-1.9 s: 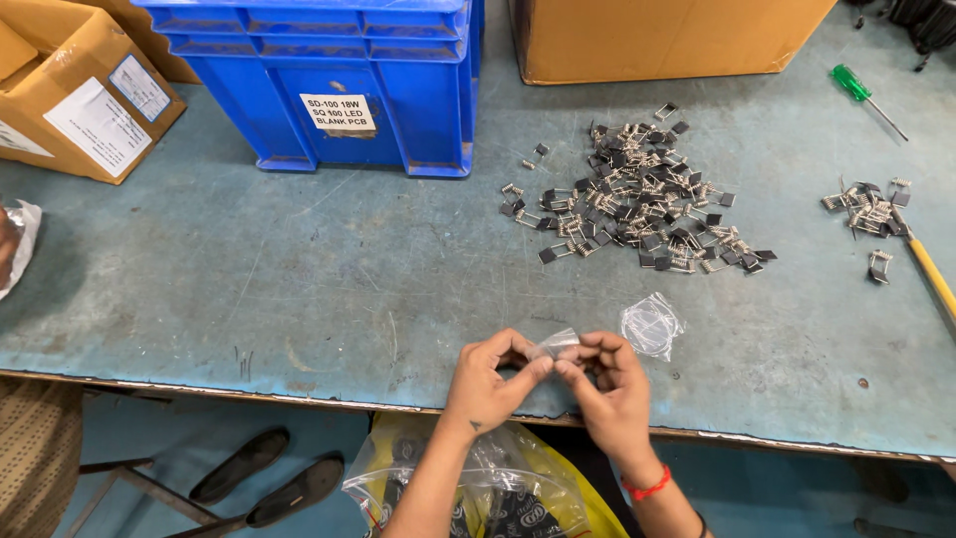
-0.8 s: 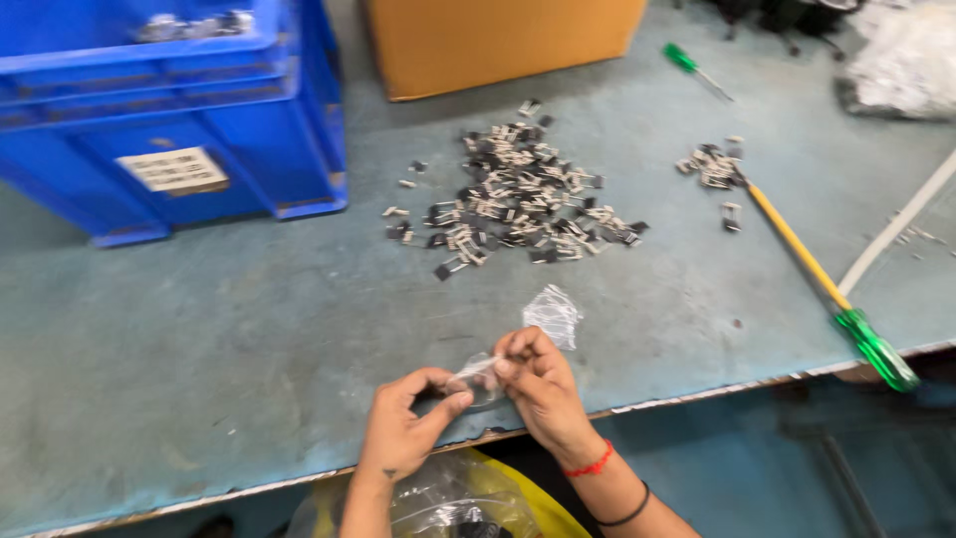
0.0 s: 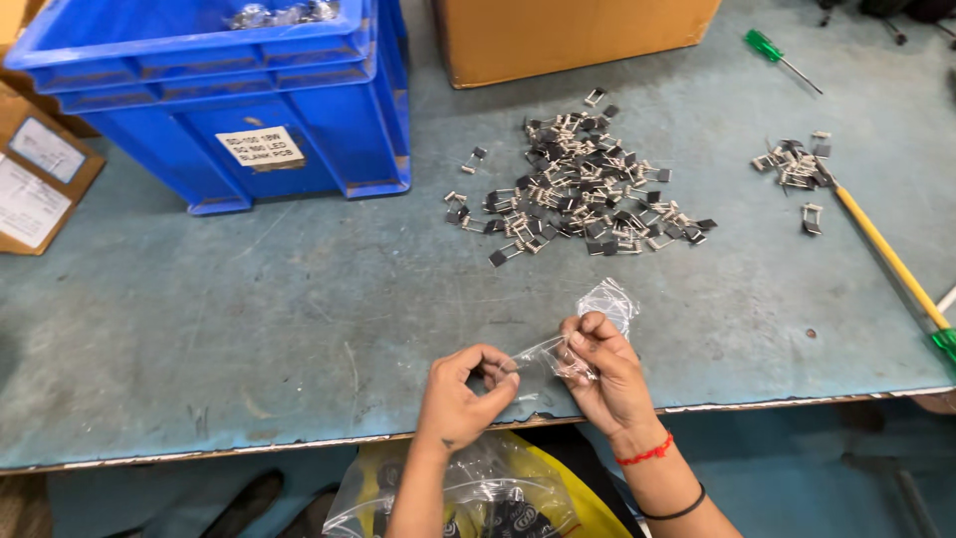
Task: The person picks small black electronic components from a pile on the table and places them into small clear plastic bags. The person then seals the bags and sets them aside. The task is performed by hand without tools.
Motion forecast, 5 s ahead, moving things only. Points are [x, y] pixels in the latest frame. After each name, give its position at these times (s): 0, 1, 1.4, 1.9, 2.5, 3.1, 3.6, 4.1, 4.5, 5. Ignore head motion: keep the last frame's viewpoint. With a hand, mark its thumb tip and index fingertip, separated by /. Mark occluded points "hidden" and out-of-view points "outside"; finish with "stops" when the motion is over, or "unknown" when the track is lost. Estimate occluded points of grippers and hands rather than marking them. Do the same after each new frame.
clear round disc: [520, 377] [475, 384] [467, 376] [470, 355] [433, 337] [438, 338] [397, 360] hidden hidden hidden
small clear plastic bag: [544, 362] [520, 369] [518, 365] [478, 372] hidden hidden hidden hidden hidden hidden
clear round disc: [608, 306] [608, 306] [608, 306] [608, 306] [608, 306] [608, 306] [608, 306] [603, 306] [567, 328] [507, 359]
small clear plastic bag: [608, 305] [608, 305] [608, 305] [608, 305] [608, 305] [608, 305] [608, 305] [603, 306] [565, 328] [506, 358]
left hand: [513, 377]/[509, 370] [477, 374]/[479, 363] [469, 362]/[466, 356] [446, 353]/[459, 333] [422, 336]/[428, 319] [432, 340]/[423, 310] [383, 347]/[373, 339] [416, 342]/[414, 333] [465, 352]/[465, 350] [477, 363]/[466, 376]
right hand: [576, 343]/[586, 333] [571, 336]/[593, 324] [571, 344]/[593, 332] [503, 420]/[508, 408] outside outside/[481, 523] [614, 344]/[621, 324] [593, 331]/[623, 301] [586, 330]/[573, 320] [530, 384]/[520, 348]

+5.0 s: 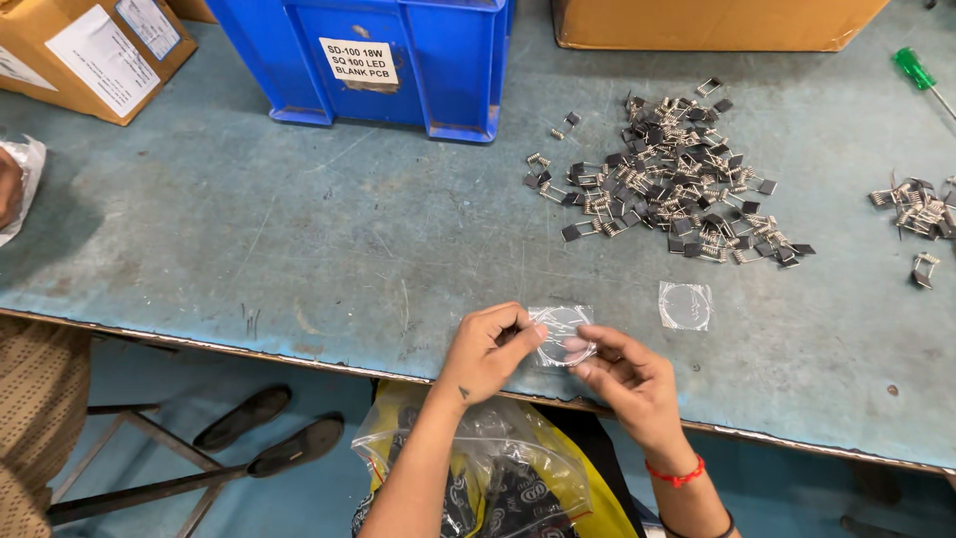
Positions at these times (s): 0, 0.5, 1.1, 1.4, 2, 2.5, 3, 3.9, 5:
clear round disc: [562, 336] [563, 332] [547, 341] [549, 342] [549, 339] [553, 345] [550, 345] [570, 373] [572, 329]
small clear plastic bag: [562, 335] [563, 332] [547, 341] [550, 342] [552, 340] [557, 342] [553, 342] [574, 370] [607, 330]
left hand: [544, 331]/[528, 342] [549, 339]/[532, 343] [550, 340]/[548, 335] [550, 340]/[547, 338] [548, 342]/[545, 337] [560, 350]/[540, 348] [553, 348]/[548, 345] [568, 376]/[570, 365] [559, 330]/[560, 335]
right hand: [588, 366]/[586, 328] [597, 360]/[597, 330] [577, 369]/[578, 336] [592, 364]/[581, 339] [582, 353]/[580, 339] [582, 346]/[591, 343] [603, 346]/[588, 339] [591, 358]/[582, 365] [637, 330]/[623, 330]

